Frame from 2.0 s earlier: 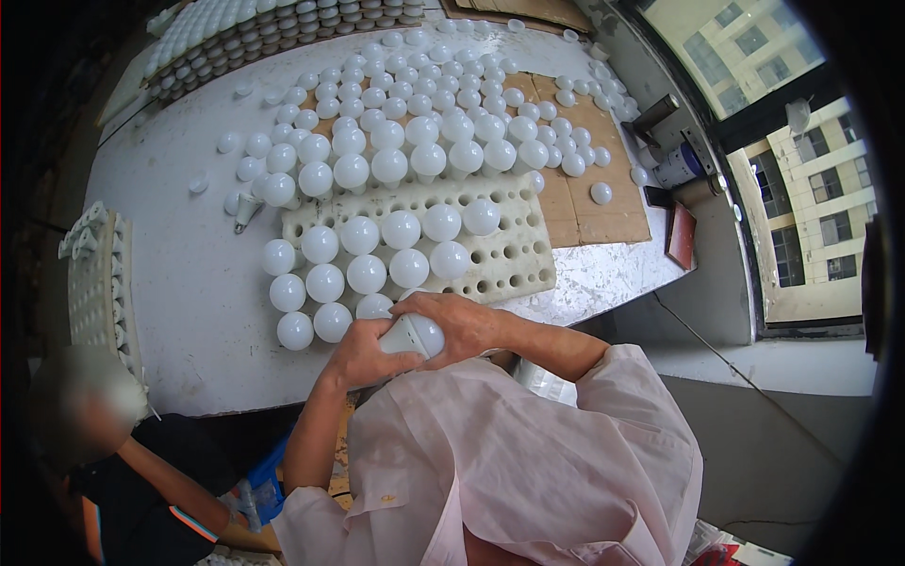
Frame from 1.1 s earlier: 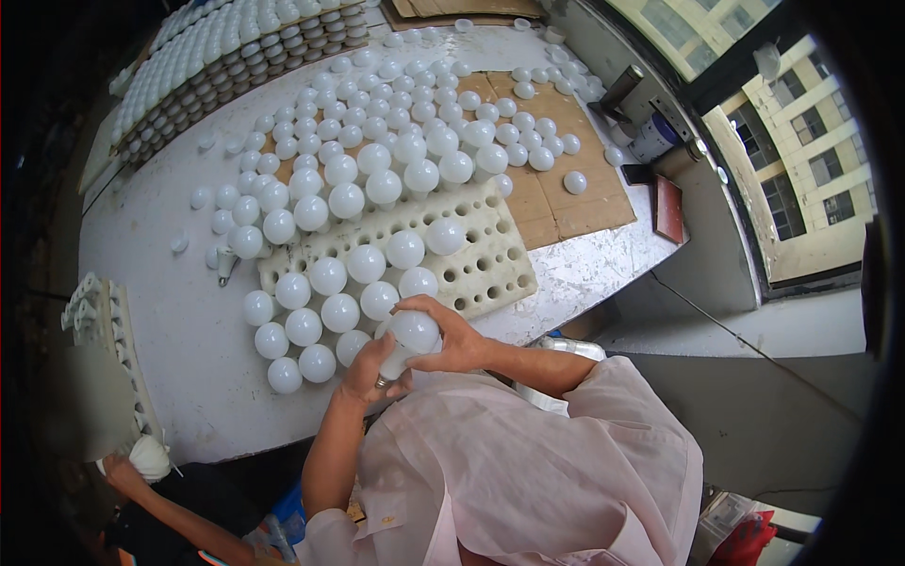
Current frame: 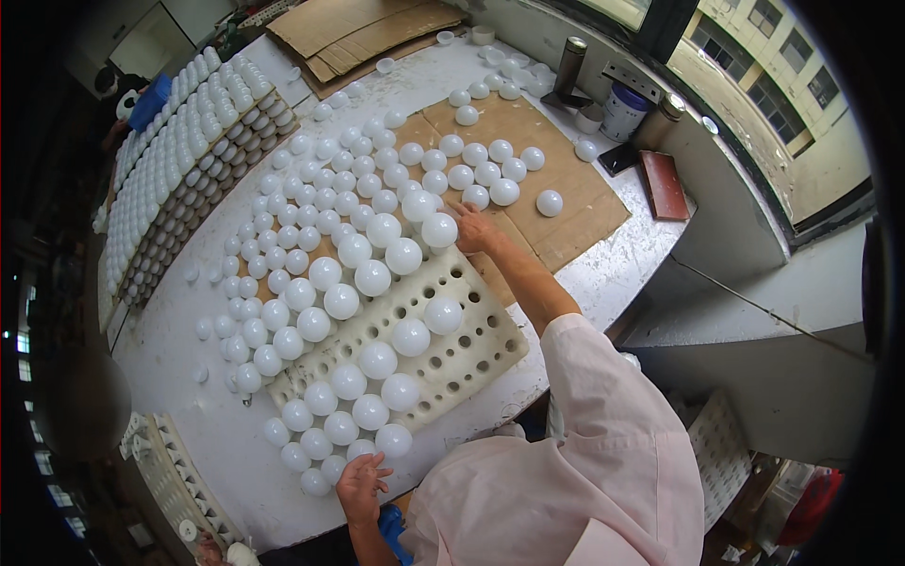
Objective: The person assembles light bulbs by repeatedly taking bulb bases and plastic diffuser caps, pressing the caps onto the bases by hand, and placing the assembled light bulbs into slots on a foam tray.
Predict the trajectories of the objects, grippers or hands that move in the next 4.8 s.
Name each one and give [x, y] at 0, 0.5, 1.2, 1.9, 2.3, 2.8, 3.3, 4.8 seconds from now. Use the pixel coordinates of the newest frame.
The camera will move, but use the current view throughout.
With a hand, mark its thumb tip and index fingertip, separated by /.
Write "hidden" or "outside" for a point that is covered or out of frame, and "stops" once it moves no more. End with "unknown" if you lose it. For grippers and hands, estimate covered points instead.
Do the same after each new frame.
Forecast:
white diffuser cap: hidden [491, 231] [521, 302] [386, 422] [392, 424] [399, 458] [406, 477] [475, 286]
white LED bulb base: hidden hidden [303, 452] [364, 465] [373, 465] [382, 469] [386, 484] hidden
left hand: [369, 469]/[370, 457] [336, 471]/[333, 459] [315, 458]/[296, 449] [377, 486]/[380, 453] [384, 485]/[390, 455] [400, 488]/[398, 467] [408, 496]/[404, 475] [364, 473]/[360, 458]
right hand: [453, 242]/[441, 210] [484, 252]/[484, 227] [502, 332]/[509, 286] [391, 448]/[358, 406] [402, 447]/[365, 409] [413, 484]/[366, 448] [411, 499]/[368, 484] [517, 281]/[504, 256]

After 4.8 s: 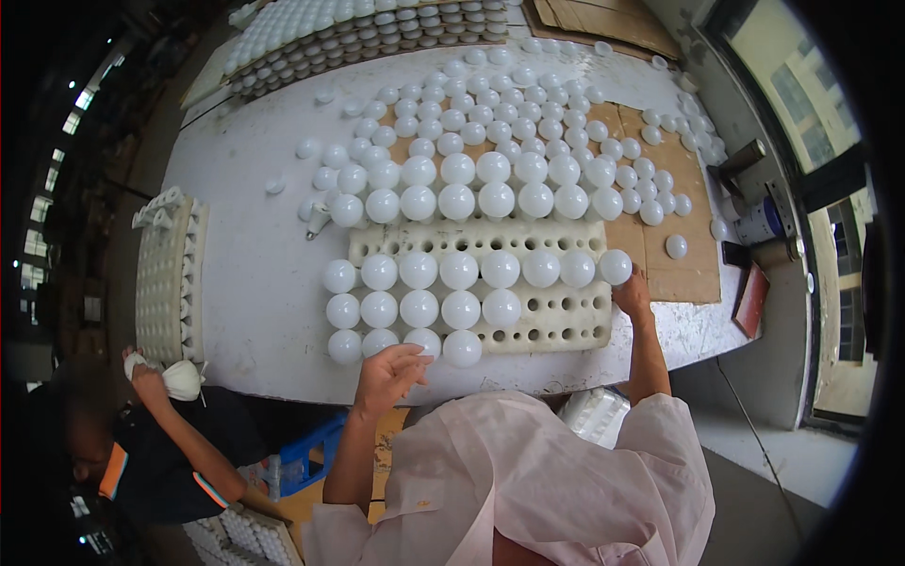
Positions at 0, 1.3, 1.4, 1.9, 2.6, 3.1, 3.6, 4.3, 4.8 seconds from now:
white diffuser cap: hidden [598, 318] [576, 315] [520, 323] [515, 328] [487, 369] [479, 392] [469, 347] [565, 309]
white LED bulb base: [317, 219] [296, 230] [306, 261] [468, 345] [468, 349] [461, 368] [453, 386] [443, 368] [547, 309]
left hand: [415, 366]/[417, 350] [305, 239]/[309, 229] [313, 275]/[320, 254] [479, 374]/[490, 348] [479, 377]/[490, 351] [471, 395]/[468, 377] [464, 409]/[465, 386] [438, 347]/[473, 364] [311, 326]/[316, 312]
right hand: [614, 289]/[616, 262] [589, 339]/[608, 292] [566, 340]/[581, 284] [535, 340]/[513, 291] [529, 346]/[508, 298] [474, 400]/[466, 344] [464, 408]/[447, 376] [451, 390]/[466, 323] [544, 320]/[584, 288]

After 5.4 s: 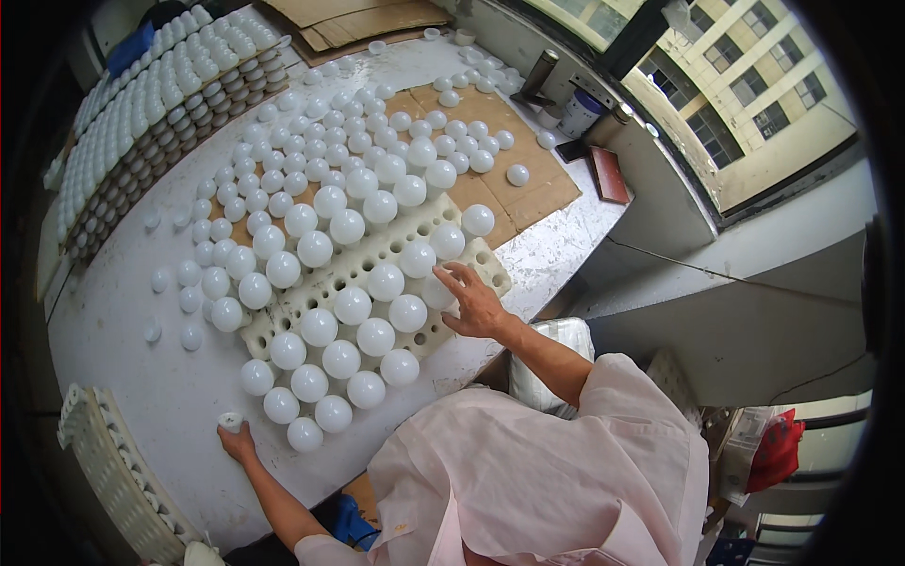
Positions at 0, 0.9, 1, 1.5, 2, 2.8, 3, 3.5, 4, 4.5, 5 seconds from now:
white LED bulb base: [231, 423] [269, 491] [276, 471] [300, 384] [368, 321] [458, 376] [446, 388] [408, 404] [407, 413] [415, 428] [420, 428]
white diffuser cap: hidden [484, 133] [483, 133] [471, 187] [501, 176] [509, 290] [478, 322] [435, 332] [436, 345] [436, 396] [444, 405]
left hand: [246, 422]/[221, 421] [273, 492]/[262, 521] [274, 475]/[256, 509] [291, 430]/[261, 425] [356, 391]/[330, 368] [428, 407]/[405, 368] [433, 402]/[422, 371] [411, 399]/[416, 374] [406, 405]/[413, 379] [432, 424]/[419, 406] [433, 411]/[426, 399]
right hand: [453, 309]/[444, 265] [482, 142]/[492, 122] [473, 143]/[481, 122] [469, 196]/[462, 173] [510, 179]/[497, 160] [537, 304]/[487, 254] [500, 349]/[456, 281] [462, 320]/[412, 304] [459, 354]/[412, 316] [453, 419]/[400, 376] [446, 419]/[404, 393]

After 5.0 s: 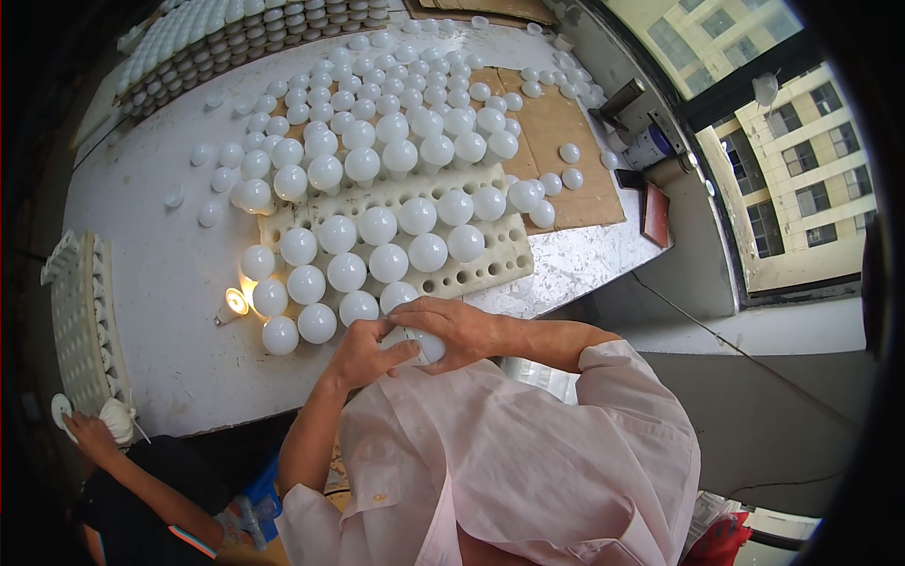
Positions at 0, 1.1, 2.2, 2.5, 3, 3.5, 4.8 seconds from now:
white LED bulb base: [400, 341] [409, 353] [484, 287] hidden hidden hidden hidden
white diffuser cap: [428, 347] [436, 348] [512, 284] [442, 284] stops
white LED bulb base: [233, 304] [233, 304] [235, 304] [229, 303] [233, 360] [274, 350] [299, 321]
left hand: [416, 349]/[412, 339] [423, 339]/[423, 349] [233, 314]/[219, 294] [237, 312]/[223, 301] [217, 372]/[230, 335] [238, 386]/[290, 346] [326, 332]/[306, 317]
right hand: [424, 366]/[394, 318] [422, 362]/[406, 338] [494, 297]/[529, 264] [437, 309]/[443, 269] [501, 253]/[510, 222] [552, 216]/[562, 198] [540, 224]/[559, 203]

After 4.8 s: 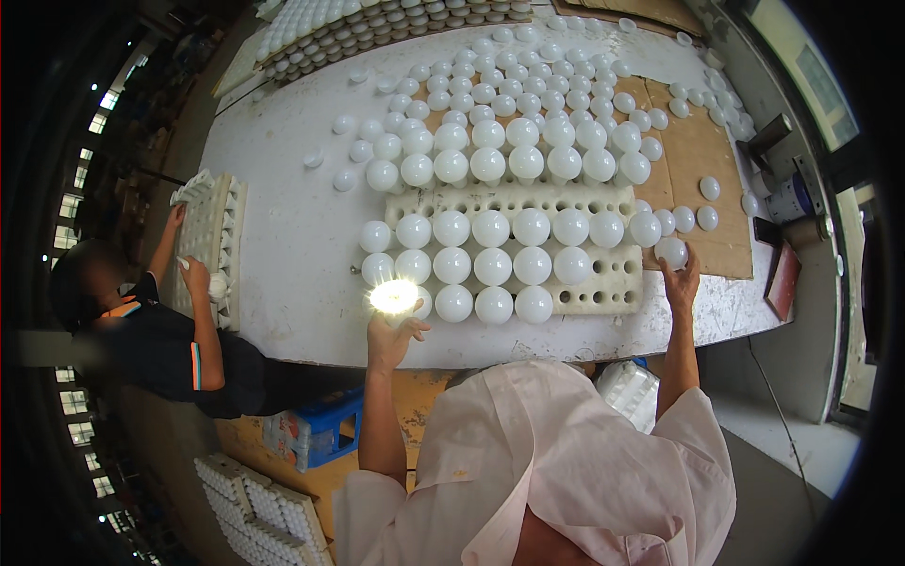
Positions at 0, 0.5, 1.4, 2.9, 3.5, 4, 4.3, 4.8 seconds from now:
white LED bulb base: [394, 299] [390, 296] [455, 321] [459, 358] [509, 318] [522, 320] [519, 336] [511, 343]
white diffuser cap: [672, 253] [671, 263] [526, 305] [506, 365] [536, 313] [545, 317] [543, 341] [536, 343]
left hand: [416, 315]/[407, 295] [417, 313]/[409, 290] [475, 345]/[486, 325] [485, 379]/[487, 349] [513, 337]/[509, 305] [505, 313]/[511, 326] [508, 323]/[510, 339] [509, 331]/[508, 349]
right hand: [662, 261]/[686, 243] [673, 274]/[679, 250] [533, 324]/[522, 271] [489, 377]/[475, 346] [511, 343]/[533, 284] [530, 345]/[542, 286] [525, 355]/[519, 312] [513, 357]/[514, 327]

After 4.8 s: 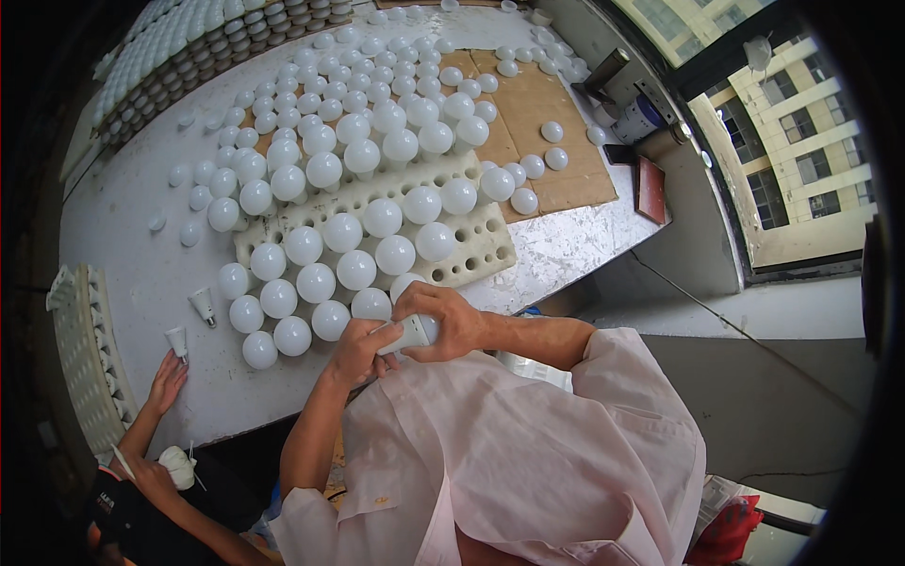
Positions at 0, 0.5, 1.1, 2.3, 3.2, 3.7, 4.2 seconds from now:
white LED bulb base: [404, 334] [443, 289] hidden hidden hidden hidden hidden
white diffuser cap: [428, 328] [479, 274] [475, 229] stops
white LED bulb base: [202, 304] [202, 304] [202, 304] [234, 346] [410, 307] [400, 334] [396, 336]
white diffuser cap: [523, 201] [523, 201] [523, 201] [548, 196] [457, 281] [429, 329] [424, 339]
left hand: [397, 327]/[403, 345] [370, 327]/[388, 327] [218, 346]/[203, 341] [254, 352]/[247, 323] [420, 336]/[428, 311] [413, 360]/[405, 341] [417, 349]/[406, 337]
right hand: [412, 351]/[400, 320] [459, 298]/[474, 253] [498, 251]/[514, 224] [533, 204]/[545, 187] [471, 302]/[446, 249] [425, 361]/[403, 299] [421, 358]/[394, 311]

